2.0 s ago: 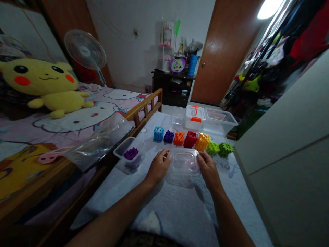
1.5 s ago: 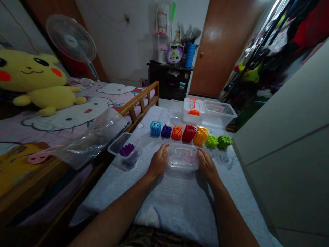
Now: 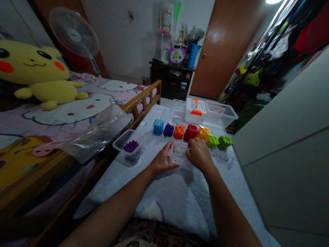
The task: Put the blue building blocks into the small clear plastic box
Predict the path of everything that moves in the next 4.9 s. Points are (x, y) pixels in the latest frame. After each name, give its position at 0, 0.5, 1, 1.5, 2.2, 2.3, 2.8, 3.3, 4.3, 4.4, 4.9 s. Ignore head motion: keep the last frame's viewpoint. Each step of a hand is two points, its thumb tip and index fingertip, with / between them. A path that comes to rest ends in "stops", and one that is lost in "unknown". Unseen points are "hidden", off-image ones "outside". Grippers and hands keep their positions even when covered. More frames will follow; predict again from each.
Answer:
small clear plastic box with pink latches: (181, 156) (182, 157) (184, 155) (187, 158) (184, 158) (184, 158) (184, 158) (184, 158) (186, 162) stops
clear plastic lid with handle: (182, 151) (182, 151) (197, 147) (223, 166) (230, 171) stops
stack of blue blocks with white window piece: (159, 123) (159, 123) (159, 123) (159, 123) (159, 123) (159, 123) (159, 123) (162, 125) (191, 154) (192, 157) (189, 159)
left hand: (180, 167)/(174, 141) (180, 167)/(175, 141) (179, 167)/(174, 139) (179, 168)/(175, 141) (178, 172)/(169, 139) (175, 164)/(167, 138) (157, 131)/(163, 116) (157, 133)/(160, 126) (179, 158)/(187, 150) (181, 161)/(187, 154) (179, 162)/(188, 155)
right hand: (191, 150)/(188, 147) (190, 149)/(187, 149) (203, 146)/(200, 145) (230, 162)/(225, 159) (217, 156)/(210, 155) (210, 154)/(205, 150) (196, 157)/(200, 144) (199, 157)/(204, 144) (199, 157)/(204, 143) (199, 158)/(204, 143) (197, 158)/(201, 143)

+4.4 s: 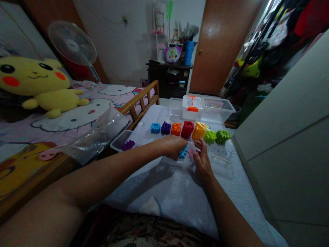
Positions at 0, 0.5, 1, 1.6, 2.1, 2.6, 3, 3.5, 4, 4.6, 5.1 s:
small clear plastic box with pink latches: (180, 158) (180, 157) (181, 157) (180, 160) (175, 160) stops
stack of blue blocks with white window piece: (183, 152) (182, 155) (180, 151) (180, 151) (178, 161) (172, 162) stops
left hand: (177, 158)/(183, 150) (175, 158)/(185, 152) (173, 156)/(179, 148) (174, 158)/(177, 150) (172, 167)/(174, 163) (169, 163)/(172, 163) (171, 160)/(171, 164) (173, 155)/(176, 157) (156, 126)/(160, 118) (154, 134)/(157, 132) (153, 133)/(152, 130)
right hand: (194, 153)/(199, 138) (193, 153)/(197, 139) (179, 166)/(193, 142) (172, 169)/(189, 146) (183, 163)/(181, 157) (182, 162)/(179, 156) (182, 163)/(179, 158) (182, 163)/(179, 160) (186, 160)/(183, 156) stops

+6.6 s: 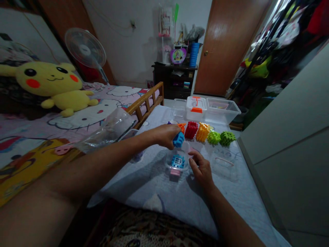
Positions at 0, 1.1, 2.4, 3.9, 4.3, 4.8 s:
stack of blue blocks: (178, 140) (183, 152) stops
left hand: (171, 146)/(178, 137) (179, 151)/(182, 148) (177, 154)/(180, 149) (181, 149)/(181, 149) (181, 149)/(181, 149) (176, 154)/(177, 155)

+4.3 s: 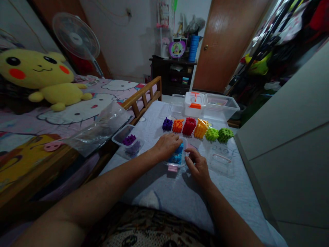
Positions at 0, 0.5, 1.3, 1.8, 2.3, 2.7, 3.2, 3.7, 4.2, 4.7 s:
left hand: (178, 146)/(178, 146) (173, 151)/(175, 152) (173, 158)/(176, 160) (176, 147)/(176, 148) (178, 148)/(178, 148) (166, 151)/(169, 152) (164, 154)/(173, 151) (165, 159)/(171, 163) (164, 163)/(170, 167) (164, 164)/(167, 169)

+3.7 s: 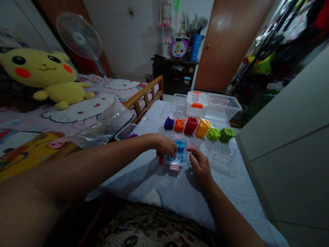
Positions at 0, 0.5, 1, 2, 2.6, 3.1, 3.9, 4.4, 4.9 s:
stack of blue blocks: (180, 146) (180, 146) (180, 146) (179, 149) (182, 151) (182, 153) (181, 154) (182, 154) (180, 150)
left hand: (167, 158)/(173, 162) (166, 161)/(172, 166) (166, 162)/(169, 167) (169, 155)/(170, 159) (179, 148)/(179, 149) (175, 155)/(176, 156) (179, 154)/(179, 155) (178, 155)/(181, 156) (170, 141)/(173, 138)
right hand: (190, 155)/(187, 152) (189, 156)/(185, 153) (188, 155)/(185, 149) (184, 156)/(180, 148) (195, 152)/(193, 144) (194, 152)/(192, 145) (196, 152)/(194, 145) (200, 150)/(198, 144) (224, 153)/(223, 151)

